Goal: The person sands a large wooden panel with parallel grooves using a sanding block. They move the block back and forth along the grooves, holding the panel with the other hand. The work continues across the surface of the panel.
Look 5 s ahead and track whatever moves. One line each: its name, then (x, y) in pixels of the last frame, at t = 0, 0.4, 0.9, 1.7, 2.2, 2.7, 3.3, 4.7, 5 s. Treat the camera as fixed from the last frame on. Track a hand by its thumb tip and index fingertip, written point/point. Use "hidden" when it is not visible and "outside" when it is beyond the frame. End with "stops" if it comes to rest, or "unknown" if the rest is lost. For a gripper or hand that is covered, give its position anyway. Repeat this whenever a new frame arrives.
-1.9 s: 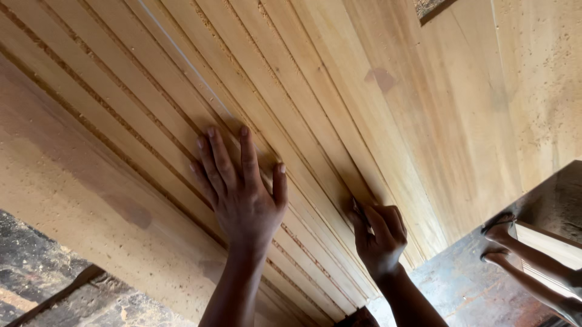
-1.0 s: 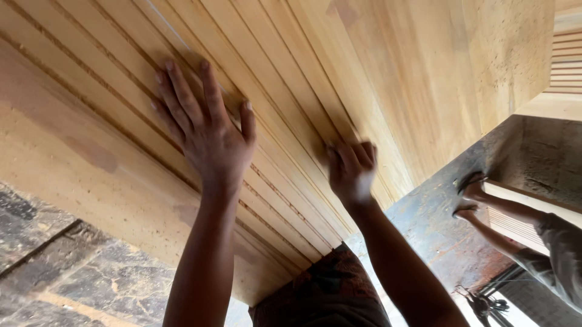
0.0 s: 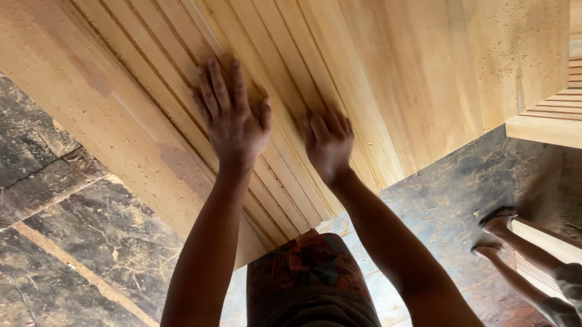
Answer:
small folded sandpaper piece: (308, 119) (307, 118) (298, 99) (413, 219) (400, 210) (372, 173) (359, 151) (357, 149) (357, 158)
left hand: (263, 98)/(233, 65) (263, 98)/(235, 64) (274, 104)/(241, 71) (311, 130)/(288, 97) (369, 190)/(362, 161) (311, 143)/(279, 114) (308, 141)/(279, 113) (312, 140)/(286, 110) (305, 136)/(282, 108)
right hand: (304, 115)/(309, 125) (304, 114)/(309, 121) (301, 97)/(304, 100) (414, 218)/(414, 220) (402, 210)/(406, 206) (373, 171)/(376, 175) (365, 159)/(365, 159) (363, 153)/(362, 152) (362, 160)/(360, 154)

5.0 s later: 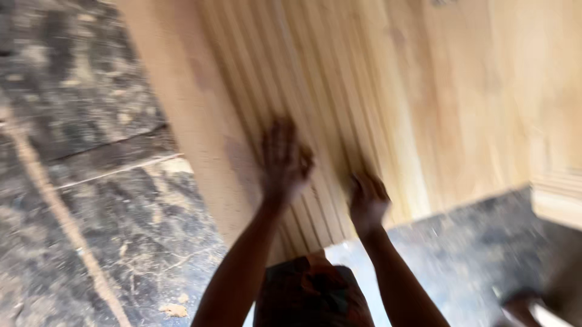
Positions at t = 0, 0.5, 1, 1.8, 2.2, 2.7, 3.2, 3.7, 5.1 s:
small folded sandpaper piece: (355, 182) (361, 169) (370, 184) (365, 164) (352, 130) (343, 106) (337, 91) (334, 81) (339, 109)
left hand: (310, 154)/(294, 125) (320, 157)/(301, 128) stops
right hand: (359, 184)/(358, 178) (364, 173)/(366, 175) (371, 182)/(372, 179) (367, 161)/(368, 162) (354, 131)/(354, 128) (344, 106)/(345, 101) (339, 89)/(338, 84) (332, 79)/(331, 75) (337, 112)/(340, 107)

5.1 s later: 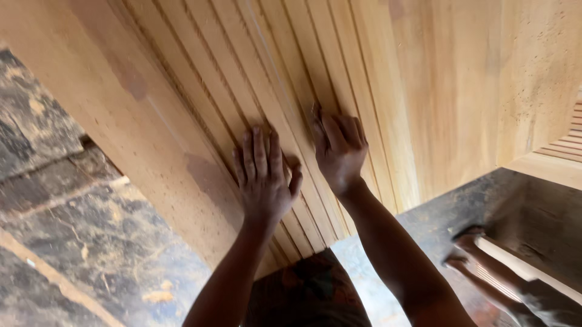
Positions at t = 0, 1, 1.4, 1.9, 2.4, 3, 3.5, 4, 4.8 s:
small folded sandpaper piece: (317, 113) (323, 125) (325, 128) (319, 108) (311, 72) (312, 69) (312, 66) (297, 37) hidden
left hand: (298, 162)/(271, 130) (327, 127)/(326, 133) (326, 124)/(328, 136) (319, 105)/(320, 115) (309, 73)/(310, 79) (310, 63)/(309, 67) (305, 54)/(306, 58) (295, 33)/(296, 39) outside
right hand: (314, 116)/(318, 112) (375, 37)/(377, 14) outside outside outside outside outside outside outside

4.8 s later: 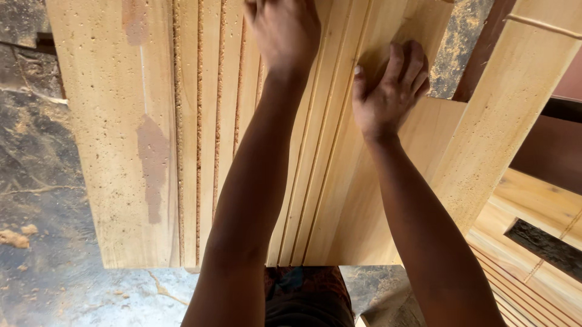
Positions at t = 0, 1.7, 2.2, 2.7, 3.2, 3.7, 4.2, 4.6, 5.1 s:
small folded sandpaper piece: hidden hidden hidden hidden (257, 297) (258, 288) (267, 251) (269, 253) (276, 244)
left hand: outside (301, 236)/(293, 223) outside outside (256, 295)/(253, 292) (259, 290)/(258, 300) (270, 254)/(268, 247) (274, 252)/(271, 250) (277, 252)/(275, 244)
right hand: (358, 66)/(394, 45) (203, 216)/(217, 181) unknown

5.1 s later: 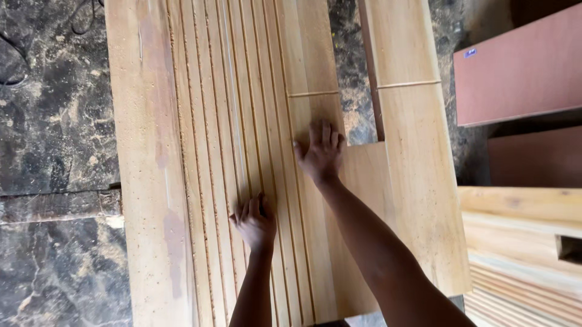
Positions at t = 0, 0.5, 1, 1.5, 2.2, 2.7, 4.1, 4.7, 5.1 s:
small folded sandpaper piece: (262, 199) (260, 245) (258, 217) (261, 207) (259, 204) (256, 191) (258, 224) (257, 221) (255, 180)
left hand: (264, 203)/(262, 202) (261, 244)/(260, 252) (258, 217)/(257, 219) (261, 204)/(261, 210) (259, 204)/(260, 206) (257, 193)/(257, 191) (260, 219)/(259, 220) (259, 219)/(258, 225) (255, 180)/(255, 182)

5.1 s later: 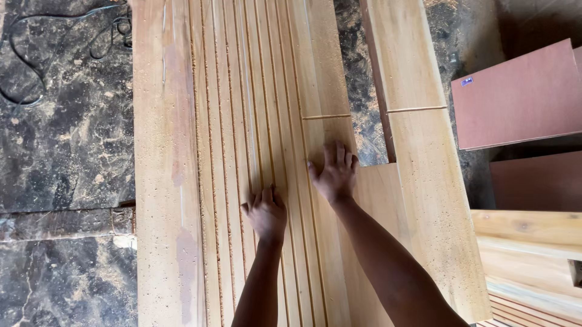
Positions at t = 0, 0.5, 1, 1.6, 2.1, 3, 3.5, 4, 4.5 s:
small folded sandpaper piece: (273, 191) (274, 205) (270, 232) (270, 228) (271, 193) (270, 198) (271, 201) (272, 201) (269, 168)
left hand: (273, 191)/(273, 193) (275, 205)/(274, 205) (270, 228)/(271, 240) (271, 224)/(270, 236) (270, 196)/(272, 199) (244, 207)/(245, 202) (244, 207)/(247, 198) stops
right hand: (311, 164)/(327, 145) (310, 166)/(325, 147) (305, 161)/(318, 144) (308, 161)/(317, 143) (306, 157)/(318, 140) (261, 206)/(273, 192) (275, 206)/(274, 201) (275, 209)/(273, 207) (269, 177)/(269, 174)

